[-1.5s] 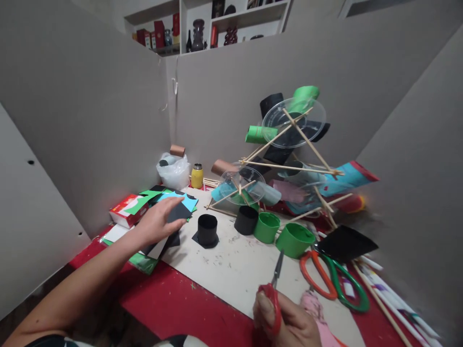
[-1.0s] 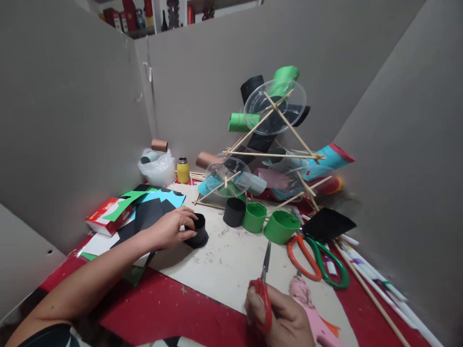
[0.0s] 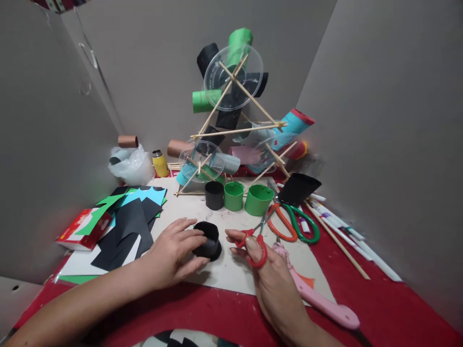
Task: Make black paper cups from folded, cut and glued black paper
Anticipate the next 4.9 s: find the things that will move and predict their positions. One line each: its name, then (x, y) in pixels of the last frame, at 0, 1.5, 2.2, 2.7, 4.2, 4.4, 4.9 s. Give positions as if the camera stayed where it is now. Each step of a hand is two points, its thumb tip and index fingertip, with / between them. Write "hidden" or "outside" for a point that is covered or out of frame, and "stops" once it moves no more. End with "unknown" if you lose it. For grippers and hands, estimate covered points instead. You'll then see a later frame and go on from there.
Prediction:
red-handled scissors: (257, 237) (228, 270) (211, 275) (199, 300) (229, 236) (229, 240) (200, 276)
black paper tube with glued base: (207, 241) (201, 242) (190, 249) (184, 264) (191, 239) (185, 232) (185, 232)
left hand: (204, 258)/(207, 243) (194, 218)/(198, 222) (184, 218)/(190, 224) (192, 236)/(202, 249) (186, 219)/(194, 220) (176, 208)/(180, 205) (205, 267)/(209, 280)
right hand: (245, 238)/(230, 233) (215, 278)/(207, 251) (214, 281)/(196, 260) (206, 301)/(193, 279) (221, 236)/(217, 255) (218, 243)/(216, 263) (204, 291)/(213, 305)

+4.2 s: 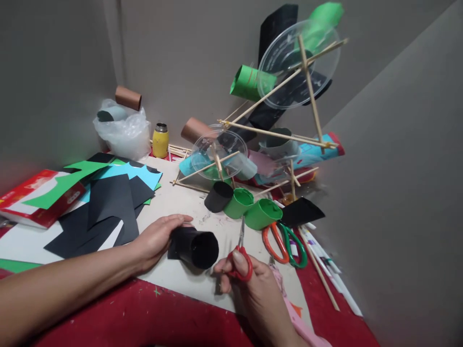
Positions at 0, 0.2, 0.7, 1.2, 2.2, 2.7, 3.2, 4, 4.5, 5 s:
red-handled scissors: (240, 253) (240, 257) (208, 305) (209, 283) (249, 250) (240, 341) (246, 324) (230, 339) (252, 280) (230, 278)
black paper tube with glued base: (195, 248) (189, 237) (189, 237) (189, 237) (189, 236) (208, 265) (211, 260) (205, 281) (181, 235) (171, 244)
left hand: (187, 217)/(193, 219) (180, 203)/(184, 199) (226, 303)/(225, 319) (211, 270)/(212, 276) (191, 255)/(192, 248) (201, 302)/(206, 286) (196, 306)/(222, 295) (198, 246)/(200, 252) (183, 220)/(191, 219) (178, 228)/(185, 219)
right hand: (231, 251)/(218, 270) (229, 259)/(217, 280) (208, 324)/(215, 343) (255, 302)/(240, 273) (240, 252)/(233, 269) (226, 329)/(218, 323) (231, 310)/(224, 306) (218, 330)/(213, 323) (233, 282)/(230, 288) (214, 286)/(229, 307)

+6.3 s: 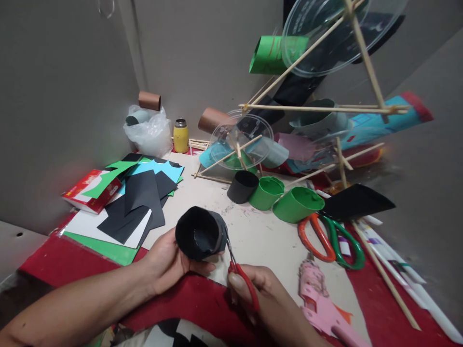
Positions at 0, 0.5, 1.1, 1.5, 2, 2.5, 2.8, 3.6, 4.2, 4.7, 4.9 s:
red-handled scissors: (236, 268) (236, 271) (238, 269) (238, 268) (239, 270) (239, 269) (239, 269) (244, 273) stops
left hand: (197, 228)/(212, 232) (200, 230)/(208, 227) (200, 231)/(193, 232) (200, 227)/(197, 226) (203, 230)/(203, 222) (205, 232)/(205, 221) (208, 232)/(209, 222) (207, 232)/(208, 228) (210, 233)/(213, 224) (205, 230)/(209, 222) (204, 231)/(209, 221)
right hand: (227, 270)/(236, 304) (225, 275)/(240, 305) (228, 271)/(246, 301) (227, 270)/(249, 303) (228, 275)/(247, 307) (227, 275)/(247, 308) (226, 276)/(249, 306) (236, 280)/(251, 314) (234, 282)/(253, 312) (234, 279)/(257, 311) (233, 280)/(257, 312)

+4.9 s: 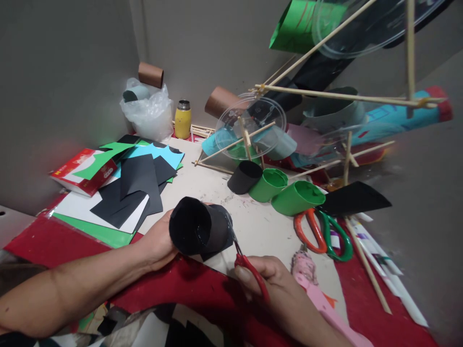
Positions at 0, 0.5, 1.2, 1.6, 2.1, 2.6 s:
red-handled scissors: (242, 260) (243, 262) (243, 263) (242, 266) (242, 263) (251, 245)
black paper tube with glued base: (199, 227) (200, 233) (198, 238) (196, 244) (196, 240) (219, 207)
left hand: (209, 218)/(212, 209) (209, 220)/(217, 213) (211, 226)/(219, 216) (215, 231)/(222, 219) (210, 218)/(211, 211) (211, 225)/(216, 218)
right hand: (234, 268)/(254, 298) (234, 272)/(254, 300) (234, 273)/(255, 301) (232, 280)/(256, 302) (231, 272)/(256, 299) (244, 250)/(257, 280)

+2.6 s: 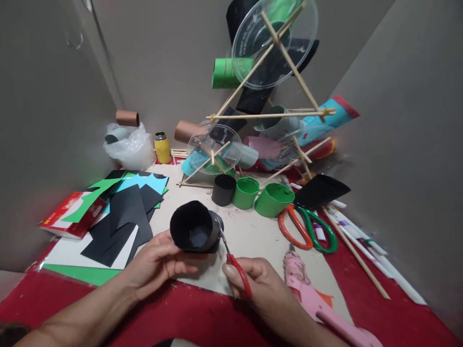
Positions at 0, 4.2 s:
red-handled scissors: (231, 259) (233, 285)
right hand: (221, 265)/(244, 294) (226, 305)/(262, 313)

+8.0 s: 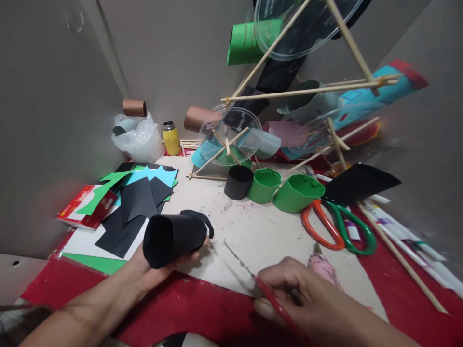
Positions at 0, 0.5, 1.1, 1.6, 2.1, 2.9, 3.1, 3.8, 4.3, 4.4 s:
red-handled scissors: (260, 284) (246, 281) (244, 279) (244, 279) (244, 279) (248, 285) (249, 284) (249, 286) (248, 287) (249, 291)
black paper tube with glued base: (176, 239) (183, 250) (190, 263) (192, 267) (194, 267) (191, 274) (190, 273) (194, 283) (193, 286) (194, 294)
left hand: (177, 223)/(187, 220) (190, 229)/(198, 226) (201, 232)/(205, 236) (212, 246)/(213, 248) (203, 234)/(214, 246) (198, 238)/(200, 247) (197, 238)/(198, 242) (201, 241)/(199, 256) (201, 242)/(198, 258) (204, 245)/(197, 265)
right hand: (250, 306)/(292, 314) (230, 304)/(271, 312) (229, 303)/(268, 310) (238, 293)/(267, 311) (234, 290)/(266, 310) (235, 310)/(279, 320) (237, 309)/(279, 322) (235, 317)/(280, 324) (234, 312)/(280, 327) (234, 319)/(279, 329)

